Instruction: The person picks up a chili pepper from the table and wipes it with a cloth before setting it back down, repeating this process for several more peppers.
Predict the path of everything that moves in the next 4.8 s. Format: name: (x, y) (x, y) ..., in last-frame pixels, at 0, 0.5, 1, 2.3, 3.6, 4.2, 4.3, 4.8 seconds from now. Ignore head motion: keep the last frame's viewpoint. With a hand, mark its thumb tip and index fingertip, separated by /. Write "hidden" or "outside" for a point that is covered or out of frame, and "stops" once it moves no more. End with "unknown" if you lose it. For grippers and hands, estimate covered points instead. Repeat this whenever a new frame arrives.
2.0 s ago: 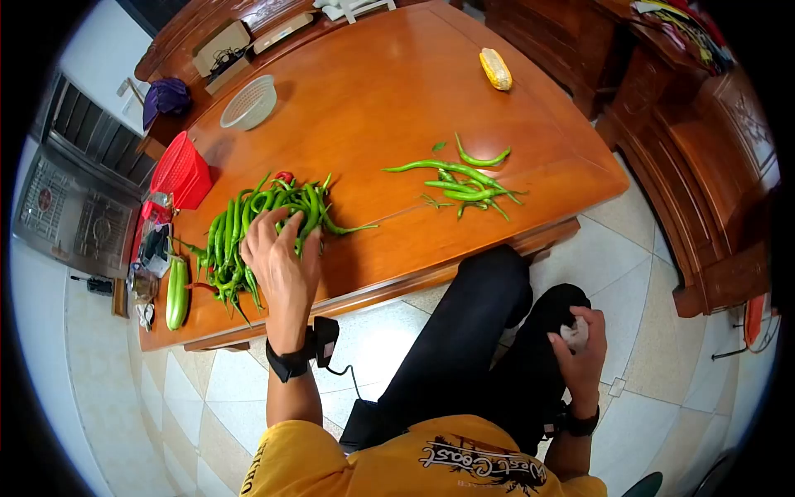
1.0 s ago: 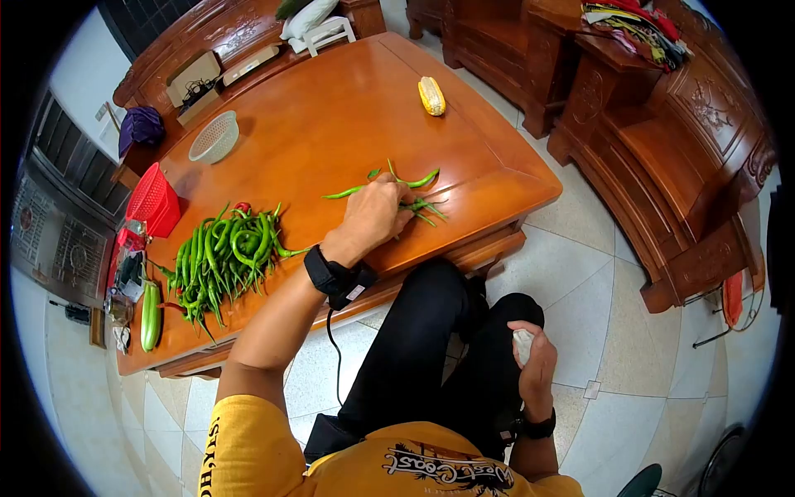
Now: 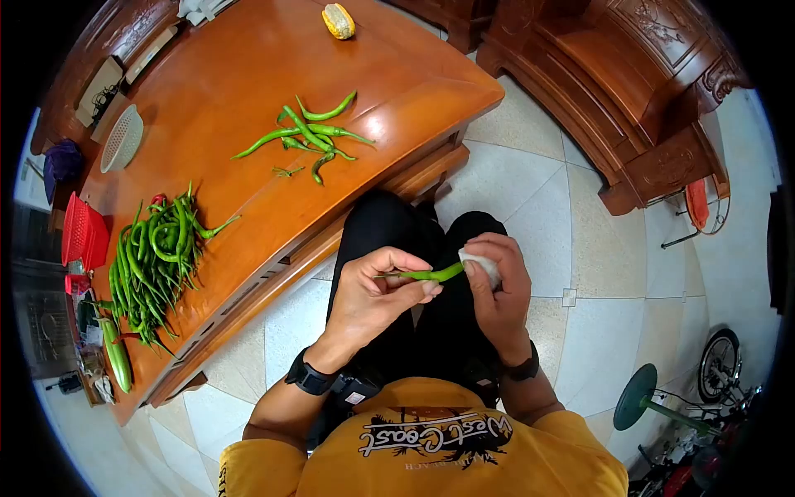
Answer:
white cloth: (481, 267) (479, 267) (475, 272) (461, 283) (455, 292) (456, 291) (470, 273) (455, 292)
left hand: (427, 286)/(428, 270) (427, 283)/(427, 271) (429, 281)/(438, 277) (430, 282)/(442, 279) (431, 285)/(444, 285) (433, 293)/(440, 281) stops
right hand: (464, 267)/(469, 250) (462, 266)/(467, 249) (459, 270)/(464, 253) (447, 277)/(448, 261) (440, 288)/(438, 270) (440, 285)/(441, 268) (457, 268)/(457, 252) (438, 288)/(437, 272)

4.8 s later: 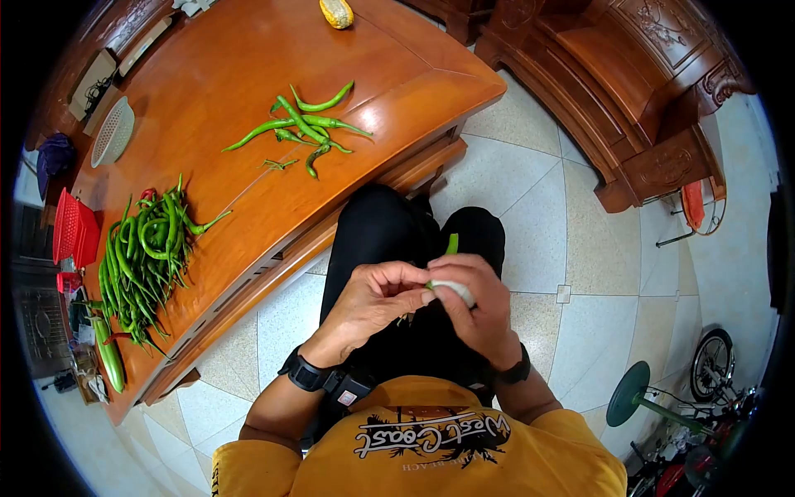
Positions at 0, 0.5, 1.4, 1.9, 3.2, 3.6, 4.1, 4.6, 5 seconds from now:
white cloth: (455, 292) (450, 297) (474, 269) (476, 266) (462, 280) (454, 288) (452, 289) (464, 279) (475, 270)
left hand: (429, 295)/(436, 282) (429, 298)/(434, 284) (429, 300)/(432, 286) (429, 301)/(437, 288) (432, 300)/(438, 293) (431, 291)/(443, 284) (429, 290)/(444, 285) (428, 288)/(443, 286) (429, 291)/(446, 294)
right hand: (438, 288)/(437, 272) (432, 295)/(430, 277) (458, 262)/(460, 246) (461, 259)/(463, 242) (447, 273)/(446, 257) (439, 281)/(438, 265) (438, 282)/(435, 266) (449, 272)/(446, 258) (462, 261)/(460, 247)

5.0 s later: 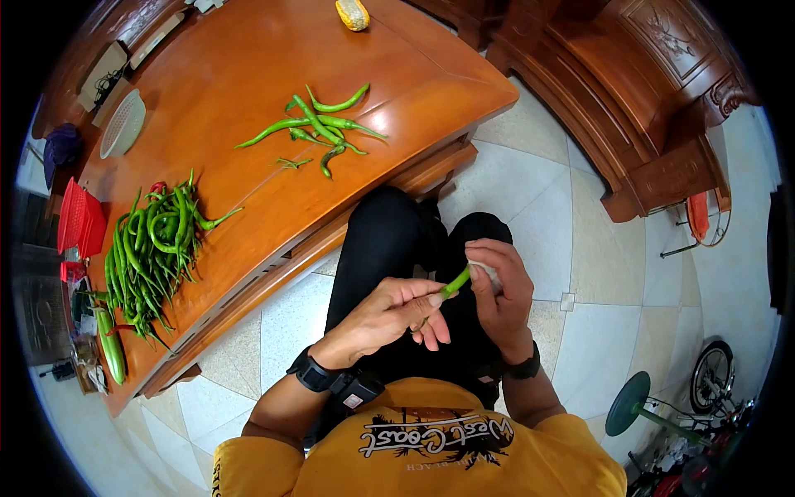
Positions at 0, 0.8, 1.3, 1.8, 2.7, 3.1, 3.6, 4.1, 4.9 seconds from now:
white cloth: (486, 275) (491, 266) (487, 262) (496, 267) (516, 270) (507, 272) (475, 287) (476, 287) (466, 295)
thick green chili pepper: (457, 282) (284, 207) (123, 241) hidden hidden hidden hidden hidden hidden
slender green chili pepper: (317, 125) (317, 125) (317, 125) (317, 125) (308, 126) (264, 113) (435, 267) (452, 273) (458, 270)
left hand: (440, 294)/(456, 298) (262, 249)/(275, 235) (127, 252)/(117, 248) (231, 214)/(211, 199) (303, 138)/(301, 126) (254, 125)/(248, 110) (435, 274)/(442, 260) (431, 294)/(438, 293) (437, 311)/(441, 295)
right hand: (473, 265)/(472, 251) (483, 258)/(475, 247) (479, 254)/(472, 242) (490, 256)/(481, 243) (506, 260)/(503, 250) (495, 262)/(492, 252) (458, 284)/(464, 255) (457, 283)/(458, 263) (449, 289)/(447, 272)

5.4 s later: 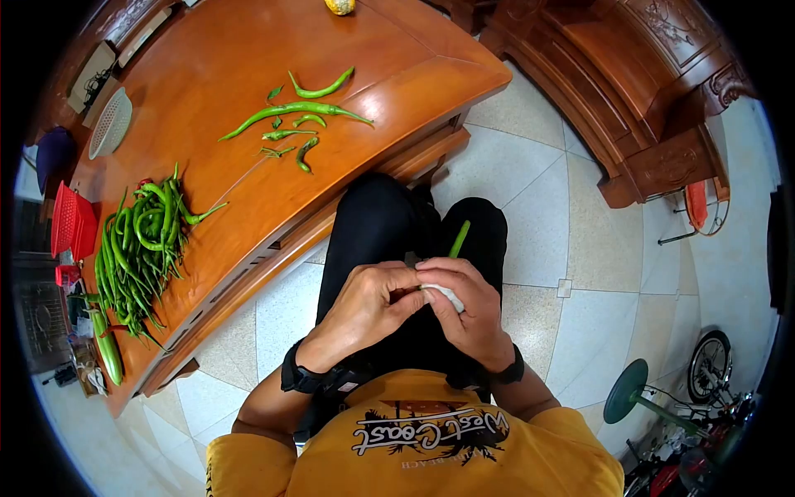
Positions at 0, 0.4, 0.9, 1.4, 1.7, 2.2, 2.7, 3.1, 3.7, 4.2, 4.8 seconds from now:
white cloth: (445, 296) (466, 275) (477, 264) (484, 260) (449, 295) (461, 279) (472, 273) (481, 261) (475, 273) (480, 264) (477, 266)
slender green chili pepper: (451, 256) (447, 274) (450, 281) (452, 283) (450, 264) (442, 276) (446, 278) (453, 283) (451, 287) (452, 285) (447, 281)
left hand: (430, 298)/(432, 282) (434, 305)/(436, 288) (434, 309)/(442, 292) (436, 315)/(442, 297) (429, 293)/(445, 283) (435, 298)/(451, 284) (434, 302)/(447, 293) (437, 314)/(448, 302) (436, 317)/(445, 306) (433, 314)/(443, 302) (424, 310)/(439, 293)
right hand: (428, 291)/(424, 273) (450, 267)/(447, 252) (464, 260)/(461, 244) (469, 255)/(467, 240) (431, 288)/(427, 272) (448, 270)/(444, 254) (458, 264)/(454, 249) (467, 252)/(464, 239) (459, 263)/(457, 249) (465, 255)/(463, 241) (460, 256)/(459, 241)

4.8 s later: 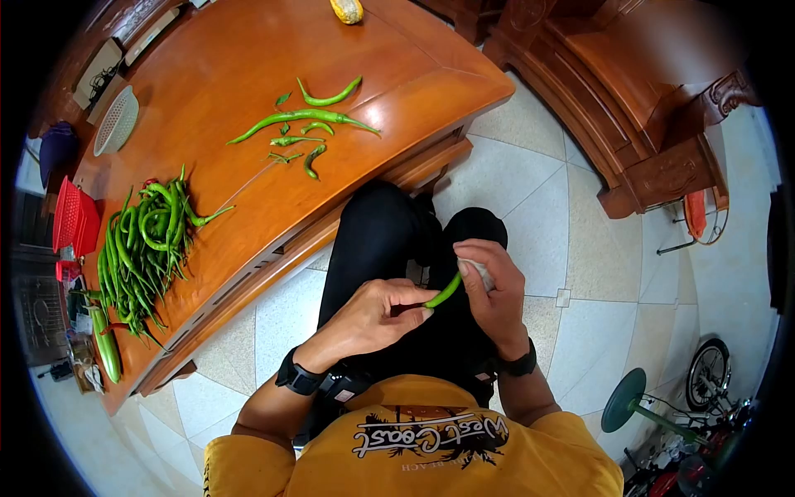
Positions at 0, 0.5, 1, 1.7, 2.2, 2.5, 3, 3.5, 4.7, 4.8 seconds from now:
white cloth: (478, 273) (474, 271) (468, 277) (486, 264) (465, 279) (450, 291) (456, 288) (472, 275) (471, 281) (460, 291)
slender green chili pepper: (450, 288) (446, 283) (441, 279) (448, 274) (442, 270) (452, 260) (449, 268) (446, 273) (449, 279) (454, 266)
left hand: (426, 316)/(441, 300) (419, 310)/(434, 288) (422, 302)/(434, 282) (423, 302)/(431, 281) (425, 294)/(430, 276) (427, 292)/(430, 280) (429, 287)/(440, 296) (428, 288)/(440, 300) (439, 296)/(443, 299) (436, 295)/(441, 293)
right hand: (462, 264)/(461, 249) (460, 262)/(459, 249) (454, 268)/(453, 253) (471, 257)/(472, 240) (448, 273)/(447, 256) (434, 287)/(431, 268) (439, 282)/(438, 265) (457, 266)/(457, 251) (456, 274)/(454, 259) (443, 282)/(441, 267)

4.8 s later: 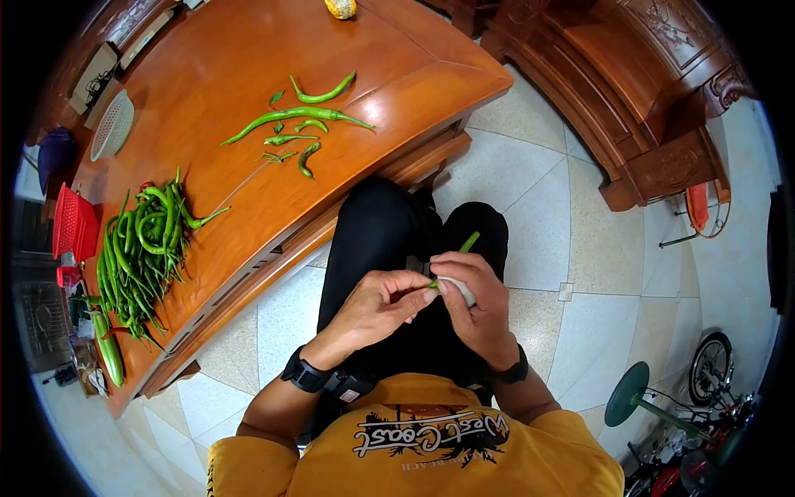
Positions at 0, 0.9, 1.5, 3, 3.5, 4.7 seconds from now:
white cloth: (458, 290) (482, 263) (484, 264) (464, 289) (468, 284) (470, 281)
slender green chili pepper: (452, 263) (453, 280) (457, 275) (451, 274) (449, 278) (445, 279)
right hand: (441, 280)/(439, 265) (472, 255)/(466, 241) (473, 254)/(469, 239) (447, 280)/(443, 264) (451, 275)/(448, 260) (454, 271)/(452, 256)

